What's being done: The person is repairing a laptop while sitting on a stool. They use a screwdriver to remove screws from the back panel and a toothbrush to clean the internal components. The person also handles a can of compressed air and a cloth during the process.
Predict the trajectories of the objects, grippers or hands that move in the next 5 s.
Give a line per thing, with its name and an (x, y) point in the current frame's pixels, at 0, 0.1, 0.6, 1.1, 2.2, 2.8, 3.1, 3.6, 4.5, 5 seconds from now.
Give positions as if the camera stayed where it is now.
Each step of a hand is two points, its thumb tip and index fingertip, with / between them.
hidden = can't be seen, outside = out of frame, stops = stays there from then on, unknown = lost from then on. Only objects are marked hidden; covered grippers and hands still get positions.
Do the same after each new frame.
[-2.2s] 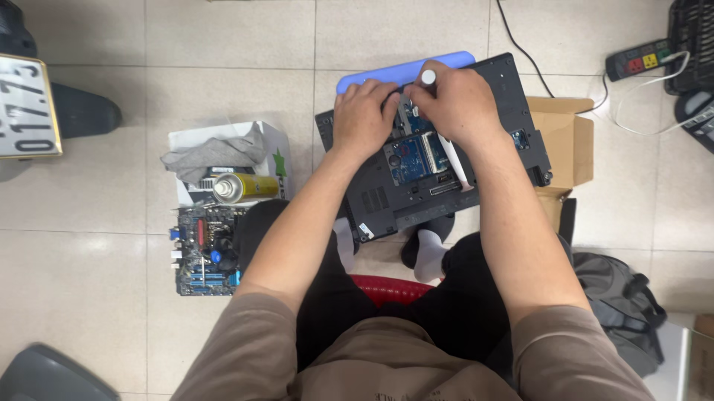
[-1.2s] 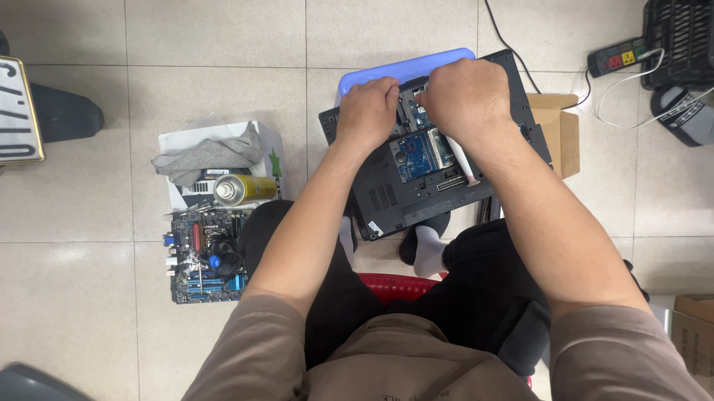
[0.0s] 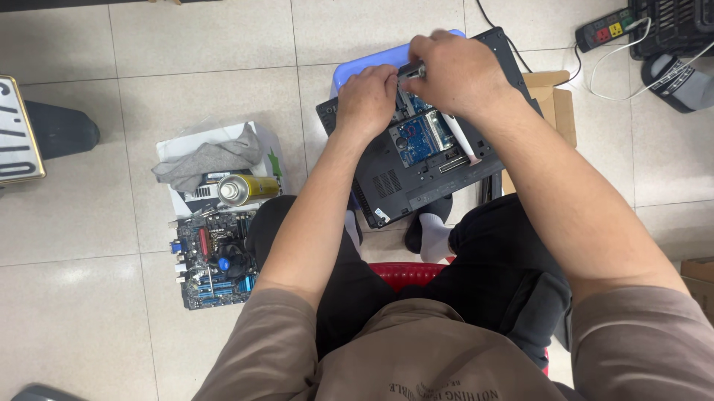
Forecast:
silver precision screwdriver: hidden hidden hidden (425, 80) (428, 79) (438, 79) (443, 79) (451, 79) (496, 60) (479, 74)
left hand: (392, 75)/(398, 73) (391, 76)/(397, 72) (392, 76)/(398, 73) (393, 76)/(399, 73) (393, 77)/(398, 74) (392, 76)/(398, 71) (391, 77)/(397, 73) (389, 77)/(396, 74) (420, 84)/(413, 85) (415, 108)/(409, 106)
right hand: (407, 83)/(416, 62) (419, 65)/(422, 64) (418, 80)/(419, 54) (441, 86)/(415, 65) (434, 80)/(426, 66) (405, 74)/(427, 63) (414, 63)/(430, 59) (449, 75)/(454, 73) (494, 51)/(499, 52) (472, 70)/(481, 68)

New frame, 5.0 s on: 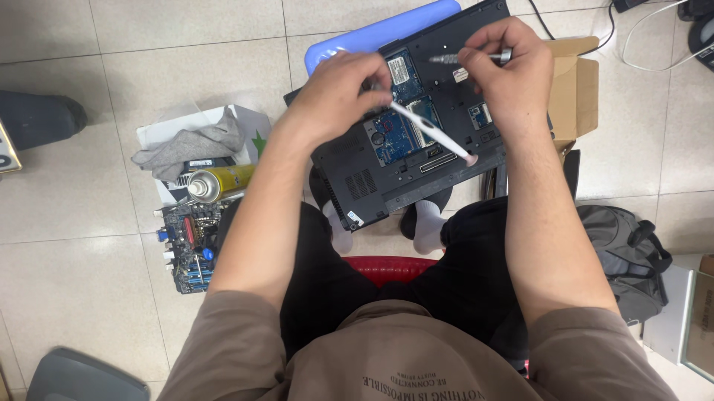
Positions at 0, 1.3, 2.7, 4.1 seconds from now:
silver precision screwdriver: (469, 57) (430, 70) (456, 55) (461, 50)
white toothbrush with pink base: (422, 124) (415, 142) stops
left hand: (393, 98)/(385, 96) (247, 228)/(341, 361) outside/(381, 17) outside/(393, 6)
right hand: (461, 52)/(471, 49) (436, 62)/(437, 59) (454, 47)/(461, 47) (463, 41)/(469, 41)

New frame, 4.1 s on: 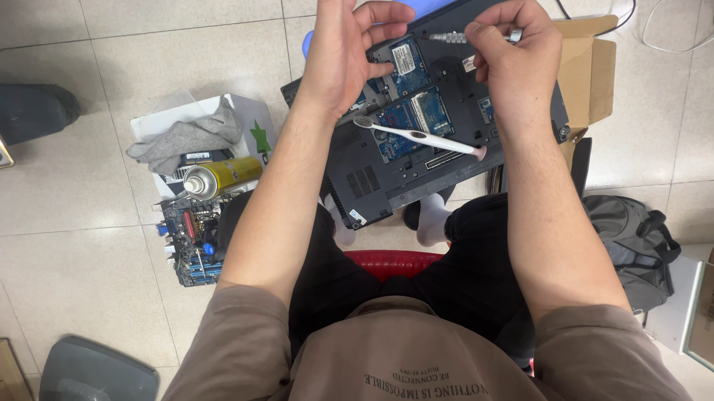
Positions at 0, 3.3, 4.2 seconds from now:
silver precision screwdriver: (470, 37) hidden (445, 60)
right hand: (472, 28)/(478, 28) (430, 30)/(432, 41) (449, 54)/(444, 56)

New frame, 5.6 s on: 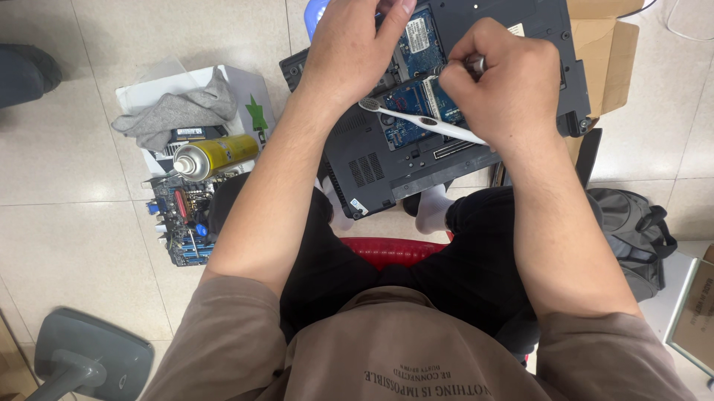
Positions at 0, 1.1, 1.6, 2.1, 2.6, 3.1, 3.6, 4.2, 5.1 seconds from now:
silver precision screwdriver: (457, 68) hidden hidden hidden hidden hidden hidden hidden (509, 38)
left hand: (408, 1)/(404, 7) outside/(375, 14) unknown
right hand: (458, 64)/(456, 63) (429, 67)/(491, 64) (436, 62)/(488, 61) (457, 61)/(461, 62) (450, 61)/(450, 51) (419, 62)/(454, 68) (451, 54)/(423, 41) (438, 44)/(451, 33) (517, 20)/(519, 17)

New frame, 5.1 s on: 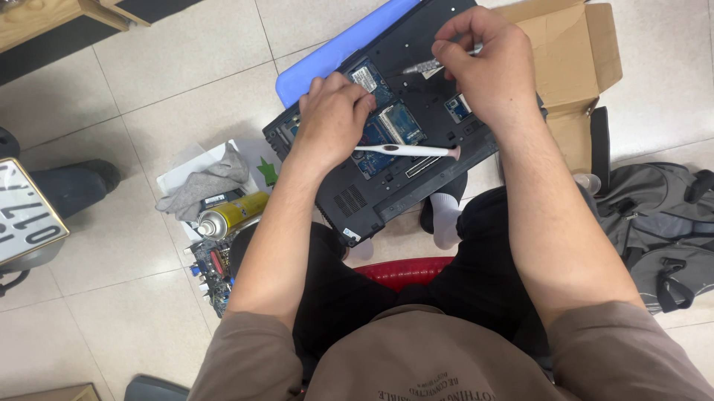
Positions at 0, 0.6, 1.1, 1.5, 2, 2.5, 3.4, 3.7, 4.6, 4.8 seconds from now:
silver precision screwdriver: (437, 62) (425, 67) (424, 69) (415, 81) (405, 70) stops
left hand: (371, 96)/(373, 106) (368, 89)/(372, 110) (369, 89)/(371, 110) (368, 87)/(364, 114) stops
right hand: (439, 47)/(439, 44) (426, 49)/(426, 48) (424, 55)/(425, 51) (417, 71)/(410, 55) (409, 58)/(397, 37) (407, 57)/(399, 41) (411, 55)/(402, 40) stops

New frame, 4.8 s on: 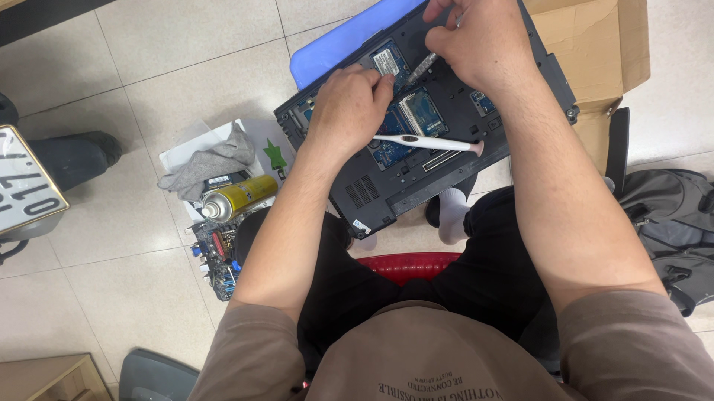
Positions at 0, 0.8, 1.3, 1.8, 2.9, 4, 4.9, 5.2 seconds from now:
silver precision screwdriver: (432, 57) (435, 54) (433, 57) (438, 50) (466, 29) (508, 44) (488, 43) (444, 42)
left hand: (390, 76)/(381, 102) (388, 76)/(379, 104) (385, 75)/(376, 98) (377, 88)/(386, 82) (168, 218)/(169, 215) (196, 213)/(199, 208) (339, 42)/(347, 42) (364, 38)/(371, 37)
right hand: (440, 39)/(430, 23) (444, 38)/(435, 21) (440, 38)/(430, 23) (451, 33)/(438, 15) (466, 7)/outside (524, 25)/(522, 33) (515, 11)/(511, 34) (444, 15)/(462, 30)

